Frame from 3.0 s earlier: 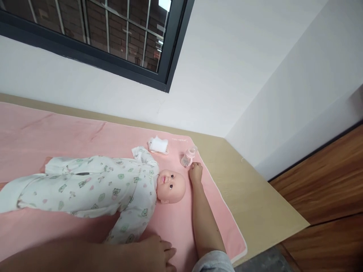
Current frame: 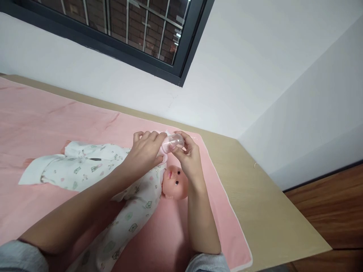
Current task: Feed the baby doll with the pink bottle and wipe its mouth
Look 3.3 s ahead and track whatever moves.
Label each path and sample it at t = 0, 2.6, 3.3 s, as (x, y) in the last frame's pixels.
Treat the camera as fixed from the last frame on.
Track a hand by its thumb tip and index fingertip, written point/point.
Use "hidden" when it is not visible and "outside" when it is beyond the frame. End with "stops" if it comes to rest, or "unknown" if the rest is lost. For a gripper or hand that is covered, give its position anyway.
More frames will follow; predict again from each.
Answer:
pink baby bottle: (161, 145) (130, 130) (131, 132)
clear bottle cap: (178, 141) hidden (193, 156)
left hand: (159, 151)/(165, 140) (139, 126)/(128, 121) (176, 154)/(171, 150)
right hand: (168, 143)/(173, 132) (189, 152)/(184, 154) (180, 154)/(178, 160)

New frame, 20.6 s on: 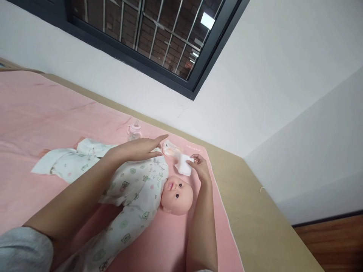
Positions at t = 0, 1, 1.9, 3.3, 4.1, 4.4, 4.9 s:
white tissue: (184, 164) (173, 169) (165, 192) (169, 181) (169, 180) (169, 177) (165, 187)
left hand: (162, 153)/(168, 136) (182, 168)/(179, 168) (164, 186)/(158, 186) (164, 176)/(166, 182) (163, 174)/(166, 180) (161, 172)/(166, 177) (155, 181)/(161, 189)
right hand: (187, 160)/(191, 158) (177, 156)/(185, 143) (179, 162)/(179, 160) (181, 164)/(180, 163) stops

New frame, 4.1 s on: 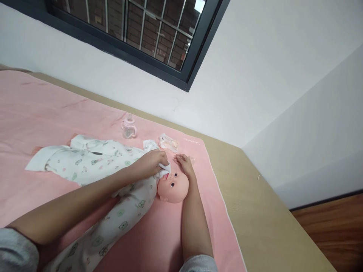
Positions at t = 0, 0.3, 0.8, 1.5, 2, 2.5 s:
white tissue: (164, 169) (164, 166) (159, 176) (160, 169) (163, 167) (164, 175)
left hand: (158, 165)/(162, 170) (156, 162)/(161, 168) (150, 171)/(156, 179) (153, 165)/(157, 172) (157, 164)/(160, 170) (159, 171)/(164, 179)

